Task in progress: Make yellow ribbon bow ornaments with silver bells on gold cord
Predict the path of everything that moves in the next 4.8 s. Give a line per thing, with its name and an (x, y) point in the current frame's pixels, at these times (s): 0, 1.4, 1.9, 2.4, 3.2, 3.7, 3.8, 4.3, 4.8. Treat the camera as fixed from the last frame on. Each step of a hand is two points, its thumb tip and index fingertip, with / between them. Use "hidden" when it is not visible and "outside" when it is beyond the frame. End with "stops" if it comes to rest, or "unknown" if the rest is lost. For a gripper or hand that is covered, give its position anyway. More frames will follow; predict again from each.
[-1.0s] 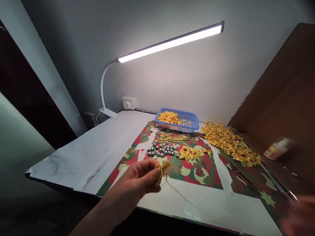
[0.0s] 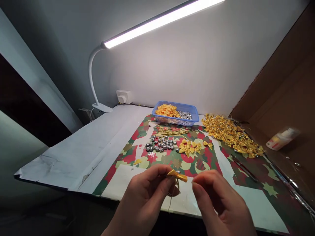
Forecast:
yellow ribbon bow with gold cord: (177, 176) (182, 175) (179, 180) (173, 179) (180, 176) (185, 186) (185, 186) (184, 185) (182, 182)
left hand: (176, 176)/(180, 180) (174, 188)/(173, 173) (178, 177)/(180, 181) (170, 173)/(170, 171) (181, 169)/(177, 195) (187, 177)/(184, 185) (187, 179)/(184, 184) (184, 179)/(185, 183) (183, 178)/(182, 176)
right hand: (191, 184)/(188, 190) (188, 182)/(187, 195) (186, 183)/(183, 192) (179, 186)/(180, 203) (184, 184)/(177, 189) (193, 194)/(179, 185) (200, 189)/(187, 175) (195, 183)/(188, 185) (185, 183)/(179, 181)

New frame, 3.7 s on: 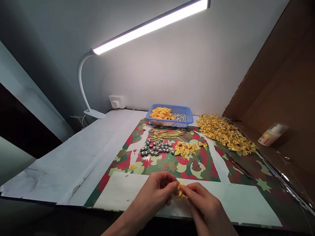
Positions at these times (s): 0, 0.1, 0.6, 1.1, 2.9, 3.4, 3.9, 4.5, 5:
yellow ribbon bow with gold cord: (181, 190) (181, 190) (180, 190) (178, 186) (211, 161) (194, 177) (192, 179) (195, 175) (191, 186)
sewing needle with yellow thread: hidden hidden hidden hidden (215, 159) (206, 166) (198, 166) stops
left hand: (183, 181)/(180, 189) (182, 183)/(180, 189) (180, 183)/(181, 187) (178, 182)/(178, 181) unknown
right hand: (189, 199)/(175, 190) (196, 192)/(183, 179) (192, 187)/(185, 189) (181, 187)/(176, 185) (218, 158)/(219, 158) (208, 164)/(205, 164) (199, 165)/(195, 167) (199, 163)/(194, 167) (201, 163)/(194, 166)

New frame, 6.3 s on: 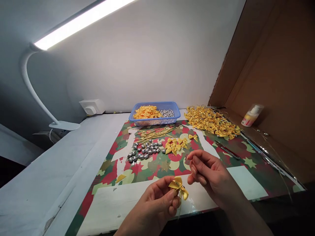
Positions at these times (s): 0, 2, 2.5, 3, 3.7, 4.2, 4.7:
yellow ribbon bow with gold cord: (179, 188) (116, 160) (129, 167) (161, 193) (173, 201) (169, 204) (168, 194)
thread snips with red handles: (228, 150) (228, 150) (228, 150) (227, 152) (191, 180) hidden hidden
sewing needle with yellow thread: (190, 161) hidden hidden (202, 190) (185, 193) (200, 186) (200, 186)
left hand: (180, 189)/(176, 179) (113, 165)/(118, 162) (131, 166)/(133, 166) (155, 187)/(160, 186) (169, 194)/(174, 197) (164, 192)/(170, 195) (163, 185)/(168, 188)

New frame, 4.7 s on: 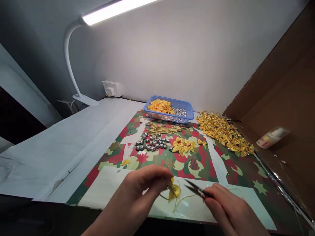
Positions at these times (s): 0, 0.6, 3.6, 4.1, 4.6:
yellow ribbon bow with gold cord: (173, 190) (177, 199) (123, 128) (142, 147) (171, 179)
thread snips with red handles: hidden (215, 166) (228, 181) (196, 136) (196, 136)
sewing needle with yellow thread: (185, 198) (184, 193) (299, 127) (274, 172) (185, 200)
left hand: (170, 180)/(174, 184) (173, 188)/(177, 189) (117, 134)/(119, 128) unknown

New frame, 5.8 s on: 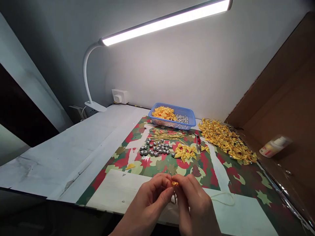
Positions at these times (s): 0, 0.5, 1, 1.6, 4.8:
yellow ribbon bow with gold cord: (175, 184) (177, 193) (162, 183) (161, 184) (160, 174)
sewing needle with yellow thread: (178, 186) (200, 173) (257, 182) (266, 186) (175, 183)
left hand: (176, 183)/(175, 199) (173, 184)/(171, 193) (164, 175)/(159, 185) (158, 175)/(151, 184) (162, 172)/(163, 174)
right hand: (180, 188)/(170, 181) (206, 169)/(206, 171) (266, 173)/(271, 179) (271, 182)/(275, 181) (211, 144)/(207, 143)

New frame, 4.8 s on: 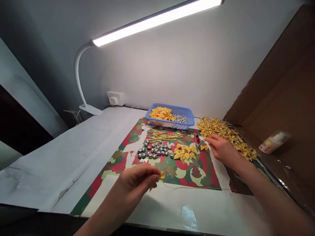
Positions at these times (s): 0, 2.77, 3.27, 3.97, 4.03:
yellow ribbon bow with gold cord: (158, 178) (167, 183) (180, 187) (187, 185) (188, 185)
thread snips with red handles: (197, 142) (196, 188) (221, 163) (225, 167) (225, 167)
left hand: (161, 176)/(161, 178) (164, 187)/(160, 178) (186, 189)/(179, 186) (182, 191)/(182, 187) (181, 186)/(183, 192)
right hand: (211, 143)/(206, 142) (199, 194)/(193, 211) (226, 162)/(228, 166) (196, 187)/(190, 199) (196, 188)/(190, 198)

